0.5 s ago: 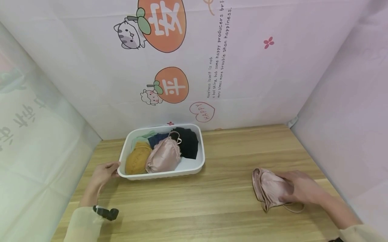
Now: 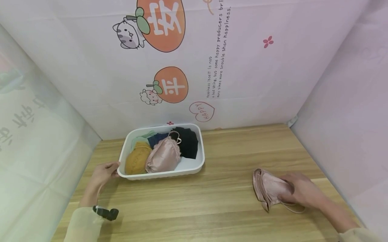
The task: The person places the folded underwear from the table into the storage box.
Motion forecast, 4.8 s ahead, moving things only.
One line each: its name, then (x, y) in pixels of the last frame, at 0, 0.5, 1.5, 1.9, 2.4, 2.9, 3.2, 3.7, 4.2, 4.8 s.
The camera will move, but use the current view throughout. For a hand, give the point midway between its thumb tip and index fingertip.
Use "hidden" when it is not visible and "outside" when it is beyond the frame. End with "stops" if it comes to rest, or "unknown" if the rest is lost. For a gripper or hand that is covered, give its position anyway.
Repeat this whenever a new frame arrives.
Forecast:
folded pink satin bra: (272, 189) (273, 187) (268, 175) (263, 166) (255, 156) (246, 149) (240, 146) (229, 140) (217, 138) (202, 137)
right hand: (282, 189) (284, 190) (281, 177) (277, 169) (268, 158) (259, 151) (255, 147) (243, 142) (230, 139) (216, 137)

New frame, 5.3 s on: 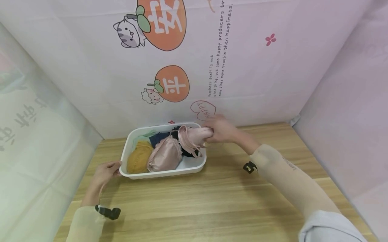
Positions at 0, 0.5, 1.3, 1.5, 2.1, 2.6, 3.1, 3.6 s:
folded pink satin bra: (194, 138) (186, 143) (182, 151) (182, 153) (185, 157) (187, 156) stops
right hand: (208, 136) (200, 139) (194, 145) (193, 147) (194, 152) (195, 150) (196, 147) (200, 149)

